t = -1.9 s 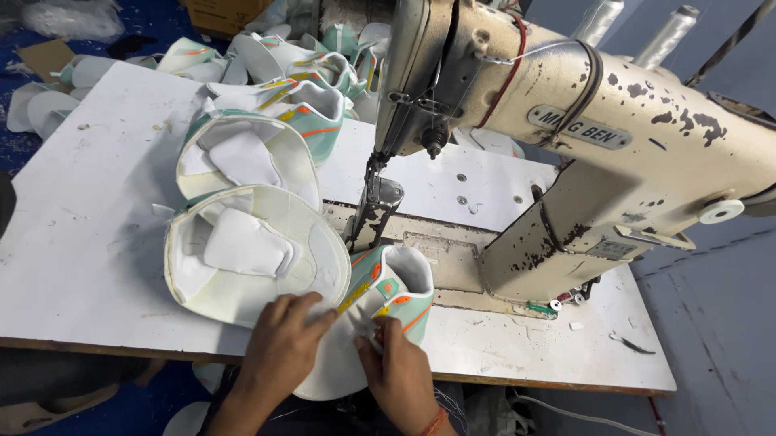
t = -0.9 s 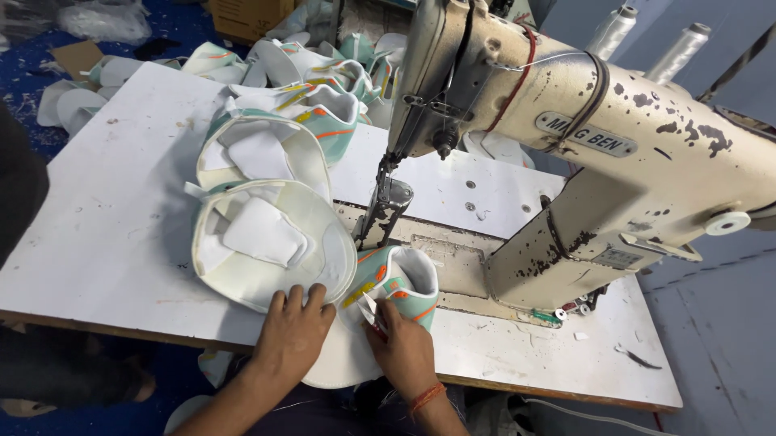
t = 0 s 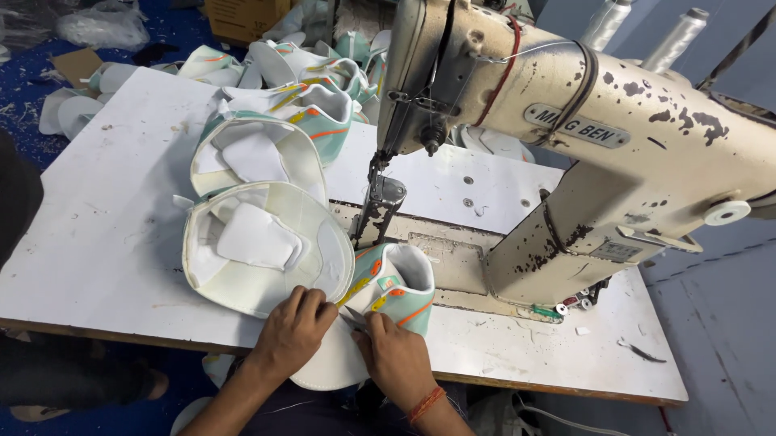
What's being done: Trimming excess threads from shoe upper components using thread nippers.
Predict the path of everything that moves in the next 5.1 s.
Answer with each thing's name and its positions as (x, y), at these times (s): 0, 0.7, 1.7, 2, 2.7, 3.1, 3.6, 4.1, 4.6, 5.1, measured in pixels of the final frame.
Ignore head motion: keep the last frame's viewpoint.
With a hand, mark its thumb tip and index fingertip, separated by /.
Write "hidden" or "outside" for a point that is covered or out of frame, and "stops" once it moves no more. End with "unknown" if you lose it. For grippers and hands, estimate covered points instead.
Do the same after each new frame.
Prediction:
left hand: (322, 317)/(325, 312) (318, 322)/(324, 316) (345, 325)/(340, 315) (326, 325)/(328, 316) (339, 323)/(339, 319) (333, 326)/(335, 320) (321, 324)/(323, 310) (327, 323)/(331, 309) (340, 326)/(337, 313) (329, 329)/(332, 323)

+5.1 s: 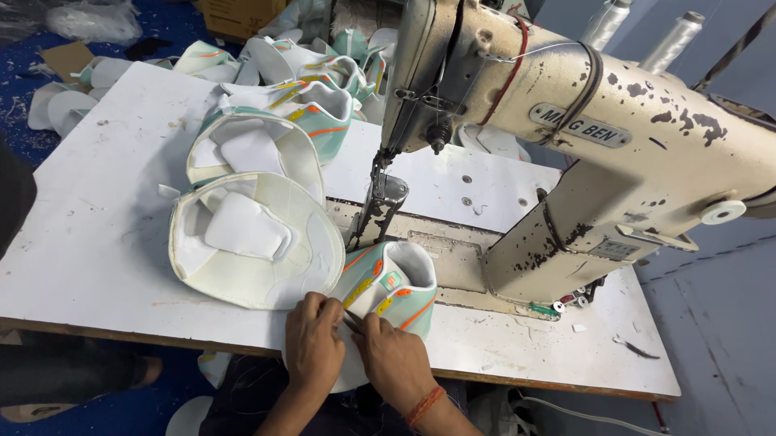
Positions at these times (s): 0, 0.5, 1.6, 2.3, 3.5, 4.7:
red-handled thread nippers: (354, 323) (374, 312) (423, 392) (409, 398) (409, 377) (418, 365)
mint and white shoe upper: (370, 312) (371, 312) (386, 346) (373, 354) (377, 352) (388, 350)
left hand: (332, 325)/(336, 319) (312, 314)/(312, 307) (335, 348)/(330, 304) (377, 352)/(387, 343) (366, 353)/(374, 337) (388, 349)/(398, 346)
right hand: (356, 338)/(373, 331) (366, 324)/(381, 309) (408, 389)/(423, 376) (391, 417)/(404, 374) (399, 388)/(416, 362) (415, 377)/(427, 356)

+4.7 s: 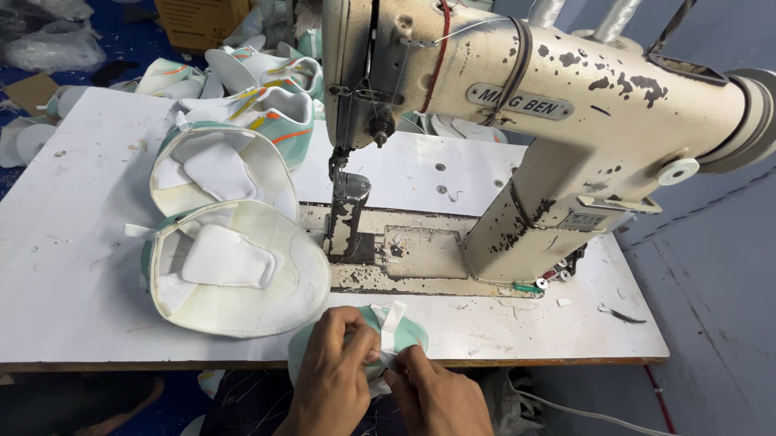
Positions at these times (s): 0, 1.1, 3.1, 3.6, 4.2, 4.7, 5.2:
red-handled thread nippers: (394, 365) (405, 370) (488, 378) (497, 370) (482, 329) (470, 322) (371, 347)
mint and white shoe upper: (361, 354) (359, 350) (387, 360) (389, 364) (374, 355) (374, 358) (349, 368)
left hand: (360, 354)/(368, 349) (349, 351)/(357, 341) (368, 404)/(366, 402) (354, 354)/(355, 379) (266, 312)/(284, 325) (358, 290)/(356, 276) (349, 304)/(351, 301)
right hand: (391, 378)/(404, 355) (394, 380)/(410, 352) (460, 381)/(468, 348) (478, 372)/(473, 348) (472, 343)/(461, 324) (462, 332)/(451, 317) (378, 360)/(382, 345)

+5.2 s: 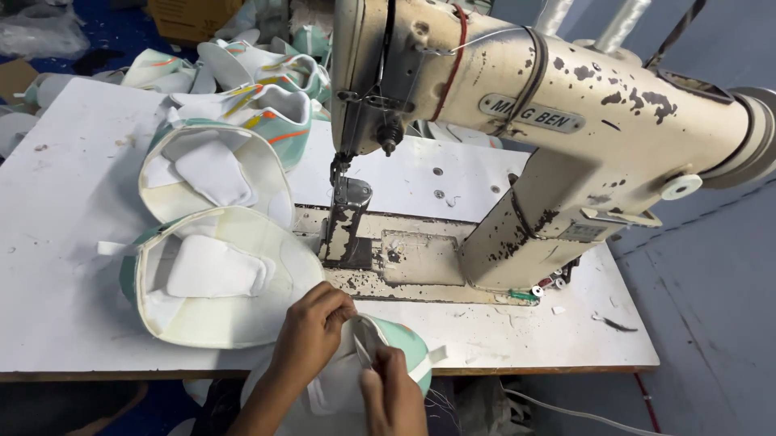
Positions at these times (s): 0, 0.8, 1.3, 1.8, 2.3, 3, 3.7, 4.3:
red-handled thread nippers: (367, 356) (354, 332) (355, 329) (353, 333) (365, 328) (384, 321) (374, 360) (367, 348)
mint and white shoe upper: (346, 378) (337, 376) (337, 378) (338, 380) (345, 383) (369, 325) stops
left hand: (347, 312)/(348, 309) (332, 312)/(333, 305) (337, 318)/(341, 310) (332, 322)/(337, 315) (323, 317)/(322, 302) (352, 349)/(348, 319) (359, 344)/(349, 345) (358, 342)/(348, 341)
right hand: (375, 369)/(379, 354) (351, 348)/(372, 332) (353, 355)/(370, 343) (350, 350)/(370, 340) (355, 340)/(373, 334) (380, 333)/(391, 325) (374, 370)/(395, 366) (365, 357)/(385, 361)

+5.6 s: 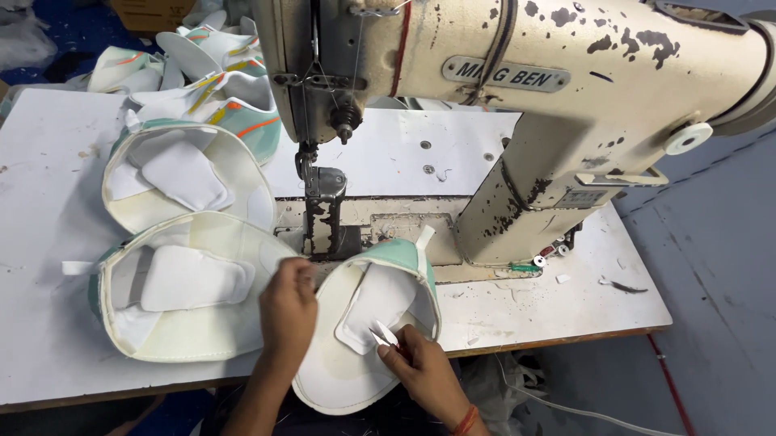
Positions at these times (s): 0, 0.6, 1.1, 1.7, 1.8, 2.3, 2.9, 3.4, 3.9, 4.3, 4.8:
red-handled thread nippers: (389, 340) (408, 359) (458, 346) (446, 342) (446, 339) (444, 340) (439, 322) (411, 292) (442, 313) (433, 322) (431, 328)
mint and white shoe upper: (366, 325) (371, 326) (368, 323) (364, 326) (365, 323) (366, 328) (373, 330) (374, 329) (376, 333) (364, 337) (362, 340)
left hand: (312, 274)/(310, 266) (384, 302)/(384, 295) (395, 370)/(402, 362) (399, 342)/(399, 320) (397, 338)/(396, 326) (246, 271)/(237, 243) (395, 262)/(390, 259) (382, 268)/(377, 273) (392, 299)/(390, 304) (398, 337)/(395, 343) (401, 340)/(396, 347)
right hand: (379, 348)/(396, 356) (397, 370)/(408, 365) (447, 349)/(450, 344) (426, 342)/(437, 343) (426, 341)/(439, 345) (425, 343)/(438, 348) (425, 322)/(444, 306) (406, 310)/(424, 287) (431, 323)/(445, 301) (427, 333)/(437, 309) (423, 336)/(436, 320)

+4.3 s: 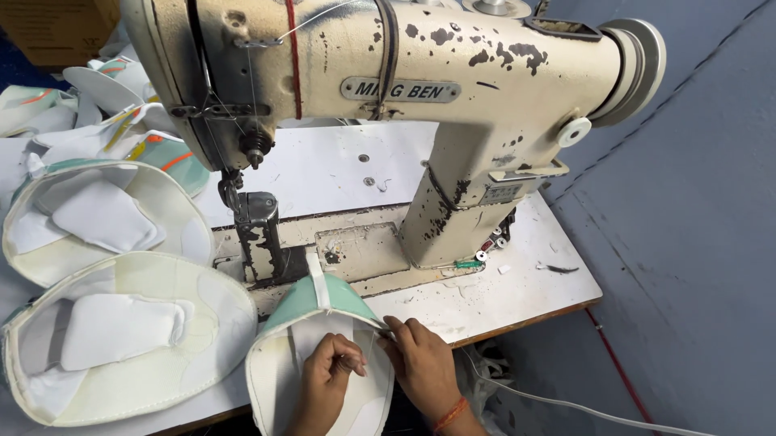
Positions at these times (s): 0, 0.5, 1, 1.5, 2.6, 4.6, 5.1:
red-handled thread nippers: (387, 332) (386, 338) (392, 337) (393, 341) (387, 334) (362, 333) (388, 317)
mint and white shoe upper: (321, 357) (320, 361) (321, 359) (318, 367) (326, 379) hidden hidden
mint and white shoe upper: (129, 339) (129, 339) (129, 339) (129, 339) (129, 339) (149, 330) hidden
left hand: (355, 352)/(353, 358) (359, 354)/(355, 362) (315, 358)/(314, 352) (280, 328)/(281, 311) (300, 385)/(283, 355) (122, 396)/(122, 350) unknown
right hand: (382, 343)/(389, 319) (379, 347)/(390, 329) (372, 345)/(387, 327) (374, 342)/(386, 336) (374, 336)/(387, 341) (347, 341)/(353, 349) (386, 333)/(374, 318)

